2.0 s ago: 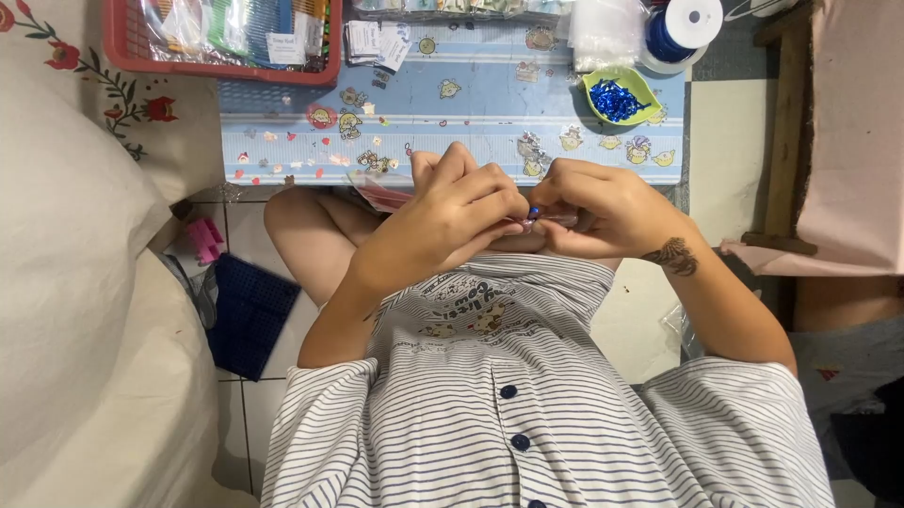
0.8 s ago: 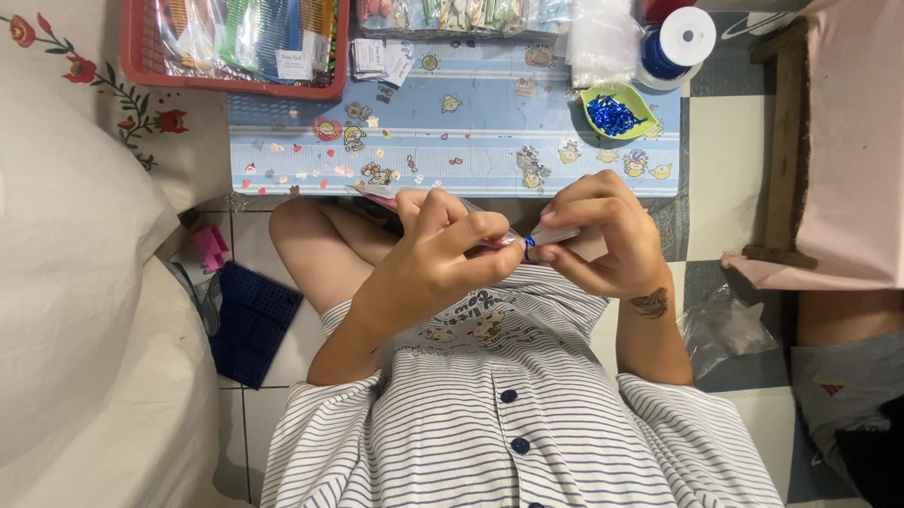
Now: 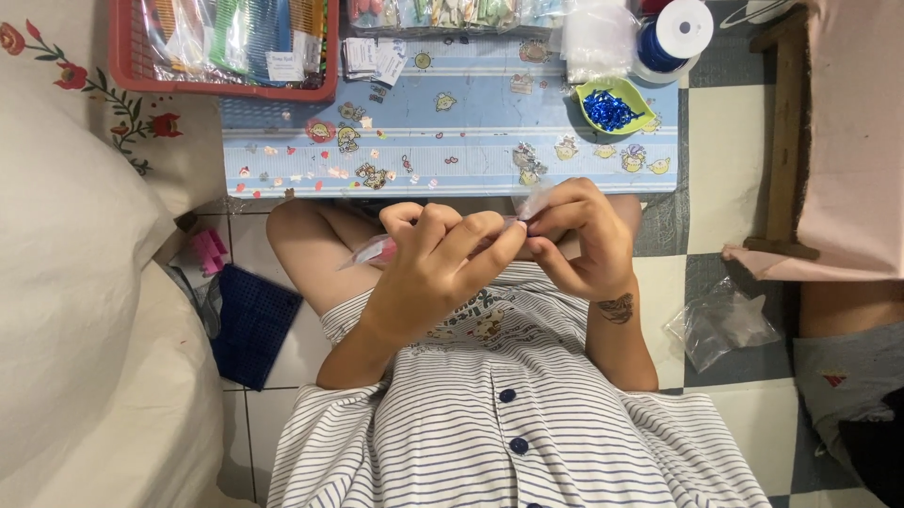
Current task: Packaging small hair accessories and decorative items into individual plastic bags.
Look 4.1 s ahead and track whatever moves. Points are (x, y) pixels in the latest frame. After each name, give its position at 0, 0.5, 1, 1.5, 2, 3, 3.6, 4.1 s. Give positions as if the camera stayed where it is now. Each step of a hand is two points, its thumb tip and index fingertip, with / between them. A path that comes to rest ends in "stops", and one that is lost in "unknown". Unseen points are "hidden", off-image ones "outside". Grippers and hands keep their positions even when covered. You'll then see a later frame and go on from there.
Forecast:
pink comb in a tied clear bag: (445, 238) (445, 231) (470, 228) (488, 247) (516, 230) (473, 281) (445, 321) (477, 315)
left hand: (507, 226)/(522, 227) (513, 237)/(521, 227) (517, 239)/(527, 234) (522, 257)/(528, 248) (534, 258)/(533, 200) (507, 242)/(525, 247) (512, 296)/(498, 321) (485, 297)/(510, 282)
right hand: (526, 240)/(530, 228) (535, 239)/(545, 236) (545, 231)/(561, 226) (539, 249)/(544, 238) (537, 221)/(557, 216) (538, 242)/(534, 223) (535, 302)/(525, 298) (519, 316)/(513, 307)

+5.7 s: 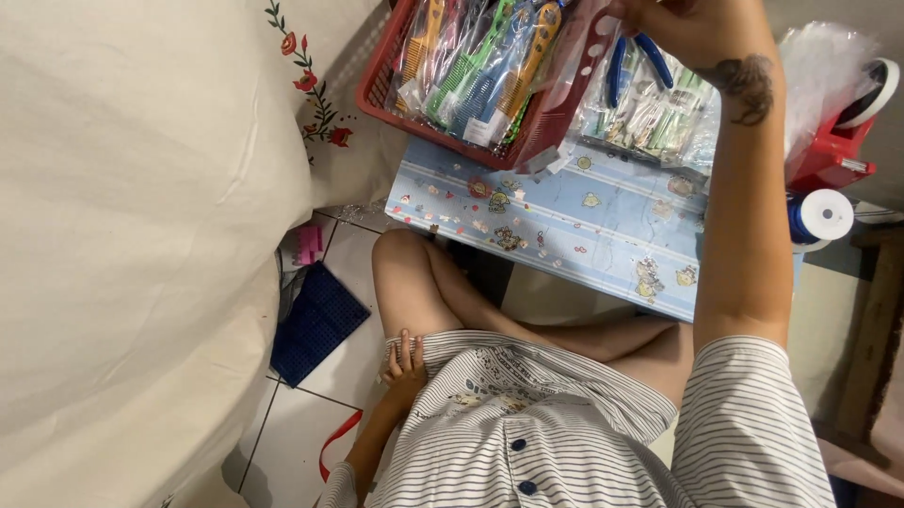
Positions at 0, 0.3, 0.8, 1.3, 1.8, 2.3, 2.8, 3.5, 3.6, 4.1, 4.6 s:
pink comb in a tied clear bag: (568, 85) (559, 35) (502, 68) (518, 92) stops
clear plastic bag: hidden hidden hidden hidden hidden hidden (735, 174) (662, 306) (648, 331) (606, 376) (609, 347)
left hand: (441, 382)/(420, 340) (430, 364)/(421, 334) (442, 382)/(417, 334) (441, 380)/(419, 337) (501, 309)/(513, 284) (635, 224)/(656, 211) (687, 203)/(703, 204) (631, 297)/(654, 305) (625, 331)/(644, 335) (581, 395)/(583, 392) (615, 329)/(611, 323)
right hand: (619, 9)/outside outside (528, 4)/(547, 10) (565, 135)/(566, 88) (579, 375)/(574, 360) (618, 454)/(619, 456) (608, 457)/(596, 459) (607, 415)/(608, 398) (612, 372)/(594, 360) (628, 300)/(595, 270) (628, 326)/(624, 314)

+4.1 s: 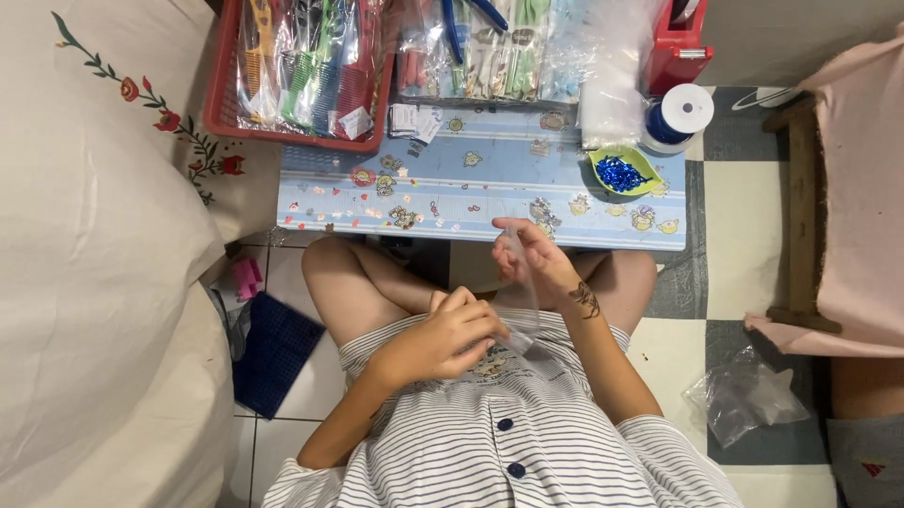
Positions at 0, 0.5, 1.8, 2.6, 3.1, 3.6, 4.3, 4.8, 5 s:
clear plastic bag: (523, 317) (503, 290) (504, 269) (501, 268) (492, 283) (481, 288) (482, 304) (477, 309) (477, 291)
left hand: (492, 343)/(497, 340) (493, 271)/(496, 267) (496, 272)/(500, 254) (488, 259)/(486, 262) (489, 265)/(471, 267) (489, 263)/(467, 264) (479, 252)/(485, 246) (474, 262)/(484, 267) (463, 232)/(480, 221)
right hand: (528, 239)/(498, 219) (521, 263)/(516, 253) (527, 244)/(532, 243) (515, 256)/(527, 254) (513, 256)/(515, 255) (510, 259)/(508, 236) (506, 264)/(505, 256) (507, 269)/(504, 256) (518, 267)/(514, 252)

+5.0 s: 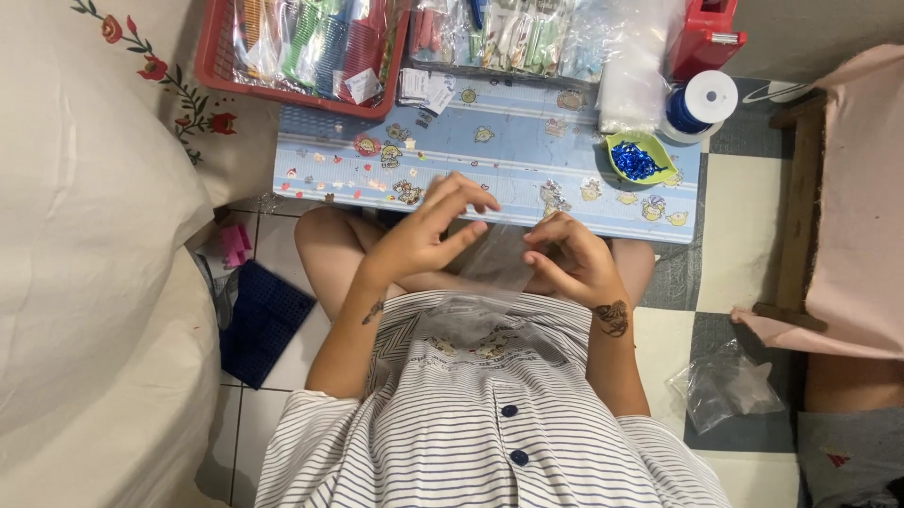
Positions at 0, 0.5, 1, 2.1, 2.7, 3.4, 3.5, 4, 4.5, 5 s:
clear plastic bag: (487, 279) (499, 285) (496, 289) (485, 293) (483, 292) (476, 291) (479, 290) (517, 289) (540, 275) (527, 250)
blue comb: hidden hidden hidden (392, 71) (389, 73) (346, 62) (350, 65) (489, 171) (558, 172) (628, 160)
left hand: (479, 218)/(497, 208) (385, 71)/(388, 67) (375, 81)/(371, 26) (356, 80)/(384, 45) (355, 78)/(384, 59) (328, 65)/(330, 33) (340, 74)/(338, 36) (481, 128)/(499, 81) (480, 150)/(507, 140) (520, 226)/(519, 217)
right hand: (531, 257)/(528, 241) (561, 262)/(563, 248) (556, 263)/(557, 251) (544, 272)/(542, 260) (542, 272)/(540, 262) (536, 271)/(533, 260) (536, 268)/(534, 258) (525, 224)/(505, 200) (546, 211)/(543, 190) (601, 177)/(598, 167)

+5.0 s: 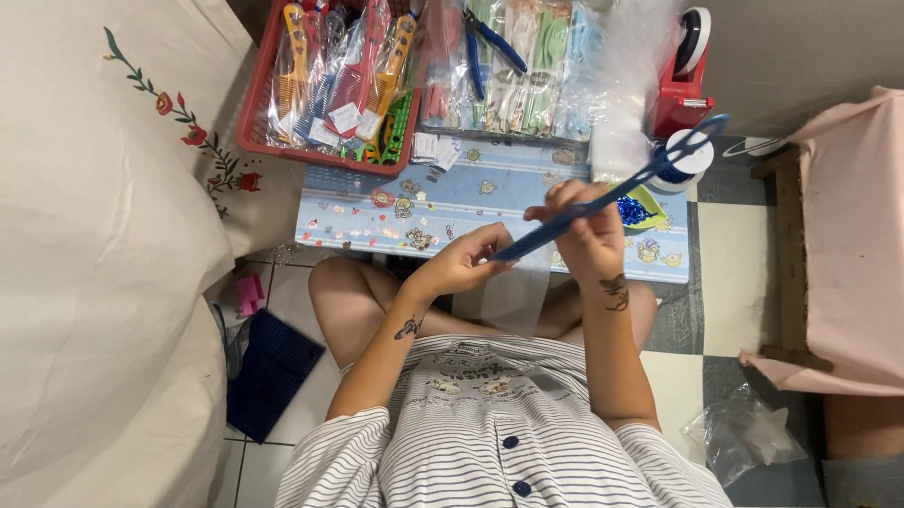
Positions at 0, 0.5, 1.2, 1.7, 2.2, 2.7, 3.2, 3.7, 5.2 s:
clear plastic bag: (517, 285) (493, 260) (510, 277) (469, 284) (463, 282) (457, 282) (454, 261) (456, 253) (448, 258)
blue comb: (600, 202) (632, 174) (530, 268) (471, 284) (465, 282) (458, 284) (454, 263) (455, 259) (453, 267)
small white paper label: hidden hidden hidden (448, 146) (449, 150) (453, 153) (481, 211) (469, 234) (441, 255)
left hand: (510, 264)/(509, 256) (502, 255)/(499, 249) (499, 271)/(504, 267) (457, 284)/(454, 282) (448, 283)/(448, 282) (442, 283)/(444, 284) (441, 263)/(438, 261) (450, 258)/(444, 257) (465, 268)/(453, 250)
right hand: (577, 217)/(574, 209) (606, 195)/(605, 182) (550, 263)/(541, 243) (469, 163)/(475, 158) (457, 159)/(463, 138) (463, 161)/(467, 150) (483, 219)/(478, 189) (482, 233)/(478, 223) (462, 240)/(460, 232)

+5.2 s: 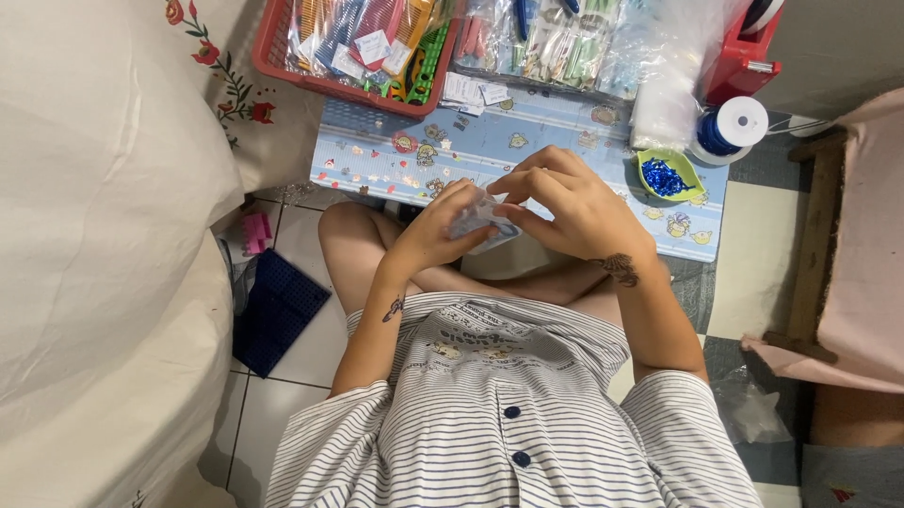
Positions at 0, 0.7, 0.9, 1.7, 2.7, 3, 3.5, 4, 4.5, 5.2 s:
clear plastic bag: (483, 220) (481, 201) (489, 190) (502, 205) (507, 212) (507, 212) (506, 216) (495, 211) (499, 223) (512, 220)
blue comb: (486, 230) (479, 212) (486, 199) (508, 216) (510, 219) (492, 222) (501, 220) (491, 215) (499, 221) (499, 224)
small white paper label: (477, 216) (481, 204) (483, 195) (481, 219) hidden hidden hidden hidden hidden hidden
left hand: (498, 232)/(487, 212) (486, 225)/(481, 187) (457, 210)/(455, 180) (453, 212)/(458, 194) (492, 229)/(492, 200) (496, 217)/(496, 211) (504, 220)/(508, 216) (496, 210)/(497, 204) (492, 223)/(485, 189) (511, 217)/(504, 219)
right hand: (502, 202)/(503, 193) (513, 193)/(522, 192) (527, 180)/(540, 171) (533, 194)/(541, 181) (549, 213)/(548, 201) (531, 220)/(530, 212) (525, 212)/(530, 197) (504, 223)/(513, 192) (519, 221)/(521, 205) (518, 218)/(521, 212)

